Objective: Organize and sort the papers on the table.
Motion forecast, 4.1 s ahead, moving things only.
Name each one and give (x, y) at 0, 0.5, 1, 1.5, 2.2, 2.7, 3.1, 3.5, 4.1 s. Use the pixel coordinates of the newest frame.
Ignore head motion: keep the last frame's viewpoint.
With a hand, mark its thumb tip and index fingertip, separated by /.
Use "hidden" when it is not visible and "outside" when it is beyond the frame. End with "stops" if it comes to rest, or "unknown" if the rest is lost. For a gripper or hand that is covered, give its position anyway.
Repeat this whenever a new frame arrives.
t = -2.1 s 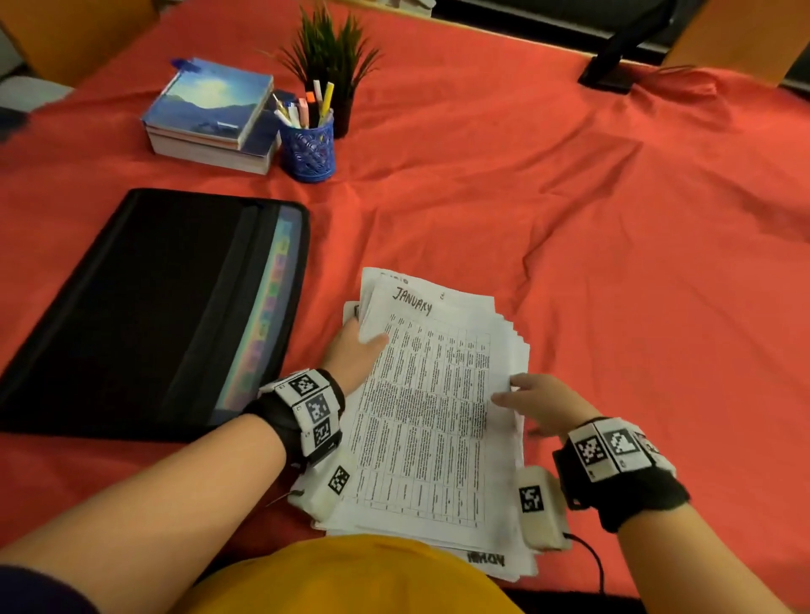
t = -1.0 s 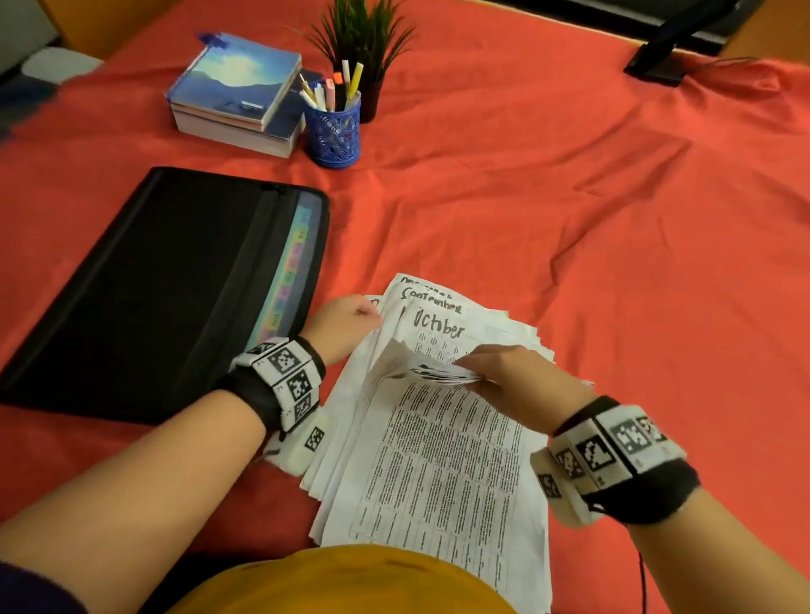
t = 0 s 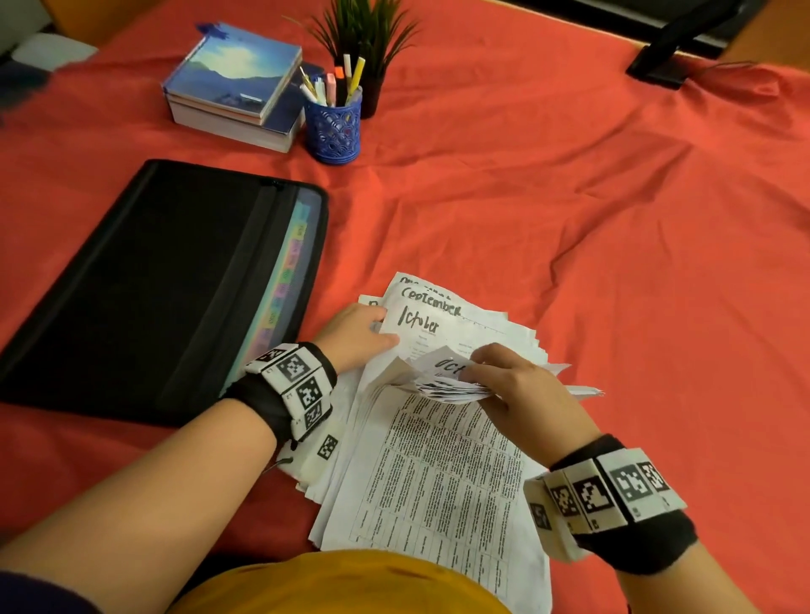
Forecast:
left hand: (396, 336)/(392, 337) (408, 342)/(403, 356) (413, 350)/(413, 336) (416, 341)/(422, 295) (407, 326)/(417, 311) (398, 329)/(404, 258) (407, 332)/(405, 268) (401, 328)/(409, 300) (403, 325)/(411, 297)

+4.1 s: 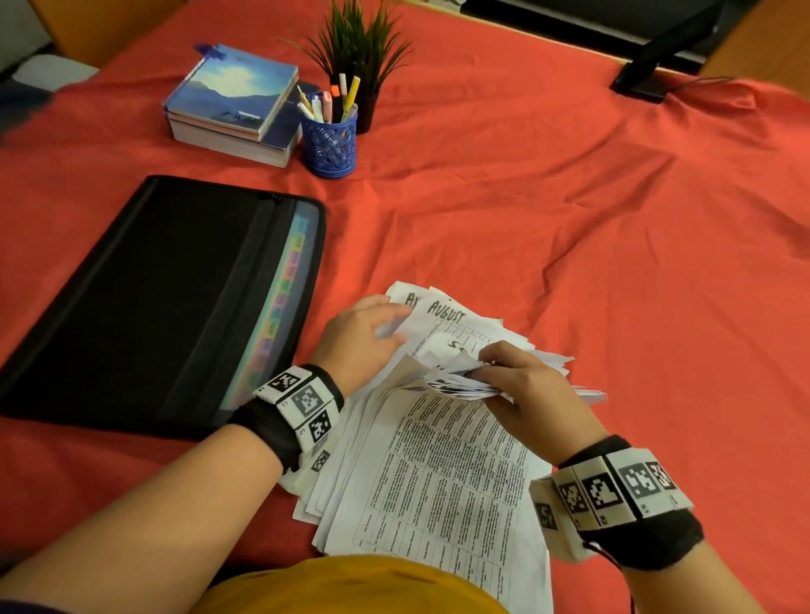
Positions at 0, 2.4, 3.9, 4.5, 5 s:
paper stack with January on top: (445, 471) (442, 511) (443, 444) (436, 473) (436, 472)
September sheets: hidden (372, 319) (372, 319) (397, 307) (413, 295)
left hand: (401, 333)/(408, 306) outside (420, 352)/(424, 330) (347, 292)/(331, 258) (372, 289)/(361, 225)
right hand: (493, 396)/(467, 385) (551, 434)/(498, 424) (472, 365)/(469, 307) (509, 406)/(480, 404) (516, 413)/(479, 404)

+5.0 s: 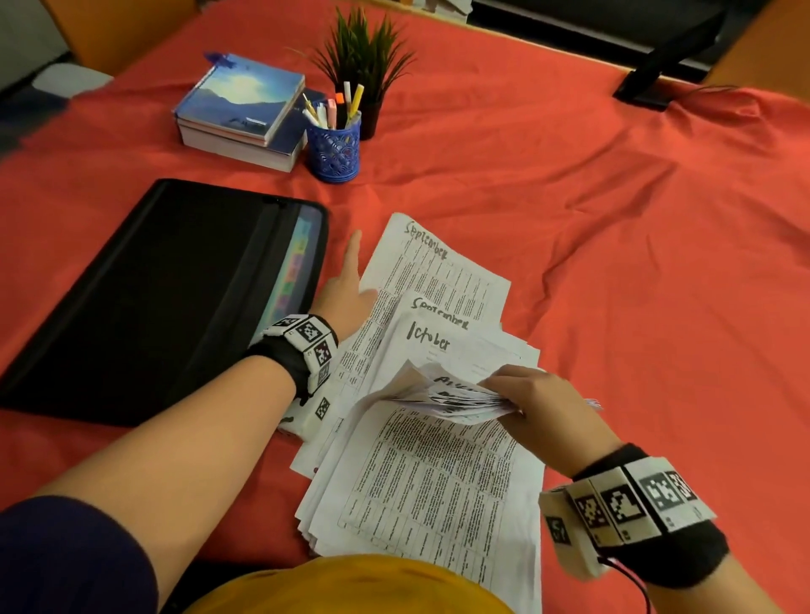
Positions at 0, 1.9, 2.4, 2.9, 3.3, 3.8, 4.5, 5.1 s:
paper stack with January on top: (430, 471) hidden (461, 447) (430, 463) (421, 467) (424, 481) (427, 471) (431, 475)
left hand: (372, 290)/(362, 228) (337, 201)/(339, 210) (397, 318)/(395, 324) (414, 389)/(398, 386) (369, 386)/(394, 374) (405, 369)/(406, 356) (410, 343)/(403, 319) (419, 380)/(417, 364)

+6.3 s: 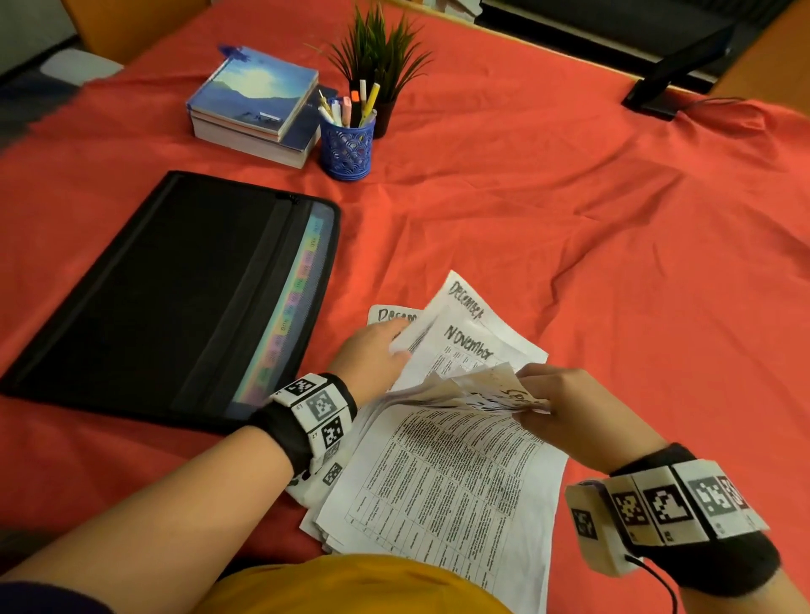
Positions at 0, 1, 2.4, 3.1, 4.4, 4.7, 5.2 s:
November sheet: (466, 354) (466, 348) hidden hidden (458, 365) (457, 345) (414, 318)
December sheets: (458, 306) (454, 307) (437, 332) (468, 361) (437, 299) stops
left hand: (408, 353)/(416, 344) (411, 346)/(420, 315) (387, 332)/(370, 270) (432, 371)/(440, 377) (414, 353)/(393, 332) (393, 344)/(385, 346) (423, 331)/(435, 367)
right hand: (524, 416)/(510, 416) (529, 411)/(516, 409) (528, 422)/(506, 424) (543, 431)/(529, 431) (533, 429)/(511, 426) (539, 411)/(530, 404) (524, 425)/(515, 428)

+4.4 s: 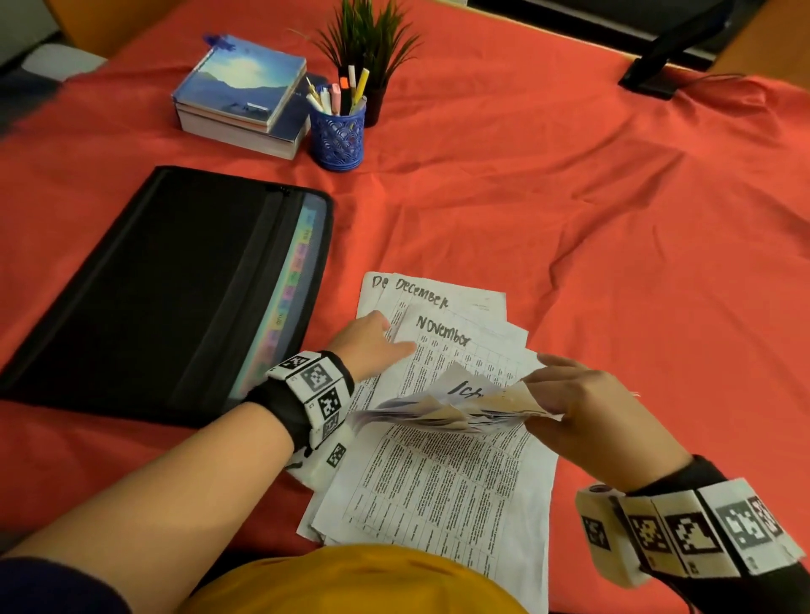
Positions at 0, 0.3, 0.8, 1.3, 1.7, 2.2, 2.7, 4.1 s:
paper stack with January on top: (440, 481) (448, 474) (441, 480) (444, 478) (443, 479) (445, 474) (446, 472) (456, 460)
November sheet: hidden hidden hidden hidden (457, 344) (418, 305) stops
November sheet: (456, 354) (454, 334) (408, 308) stops
left hand: (411, 344)/(390, 324) (390, 336)/(382, 338) (418, 322)/(432, 357) (422, 375)/(406, 361) (408, 357)/(412, 322) (421, 308)/(432, 327) (398, 347)/(444, 283) (452, 345)/(435, 370)
right hand: (531, 417)/(509, 415) (538, 398)/(529, 392) (523, 413)/(513, 417) (531, 411)/(507, 406) (536, 415)/(507, 412) (529, 406)/(514, 403) (540, 402)/(521, 399) (510, 361)/(562, 297)

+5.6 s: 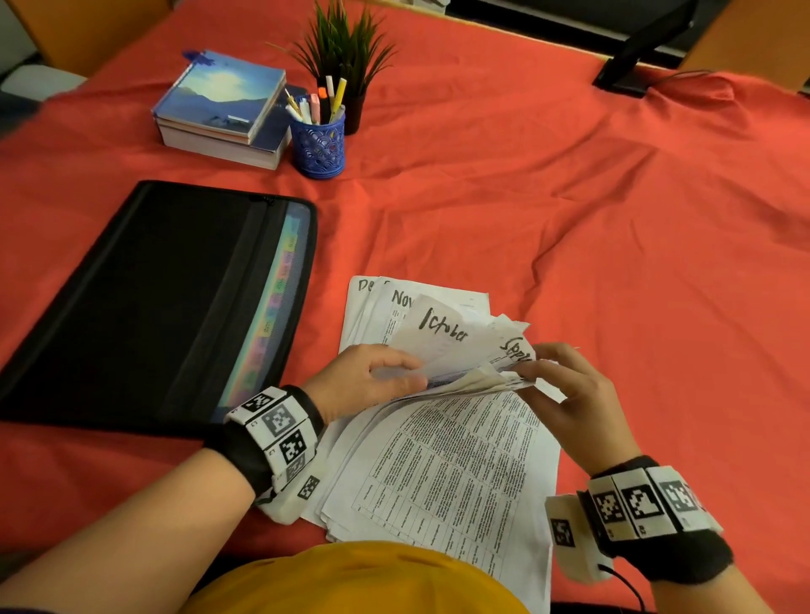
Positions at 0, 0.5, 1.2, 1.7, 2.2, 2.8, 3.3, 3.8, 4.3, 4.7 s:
paper stack with January on top: (449, 462) (445, 441) (298, 297) (224, 272) (198, 224) (212, 182) (219, 184) (209, 179) (229, 172) (277, 198)
November sheet: (400, 304) (415, 359) (432, 423) (499, 404) (431, 449) (513, 399) (383, 442) (401, 445) (442, 368) (408, 399)
November sheet: (392, 306) (392, 306) (392, 306) (392, 306) (392, 306) (512, 286) (478, 356) (453, 329) hidden hidden
December sheets: (377, 301) (377, 301) (377, 301) (377, 301) (377, 301) (377, 301) (377, 301) (377, 301) (362, 426) (316, 434)
left hand: (433, 384)/(430, 362) (401, 373)/(409, 353) (209, 312)/(199, 283) (125, 277)/(117, 249) (98, 234)/(56, 226) (142, 228)/(127, 208) (151, 224)/(133, 216) (141, 225)/(126, 204) (147, 212)/(134, 193) (187, 227)/(182, 208)
right hand: (517, 387)/(510, 372) (524, 378)/(560, 328) (473, 421)/(504, 404) (564, 415)/(563, 408) (503, 430)/(508, 438) (565, 400)/(610, 362) (465, 411)/(461, 405) (489, 409)/(469, 397) (521, 350)/(517, 324) (472, 388)/(496, 376)

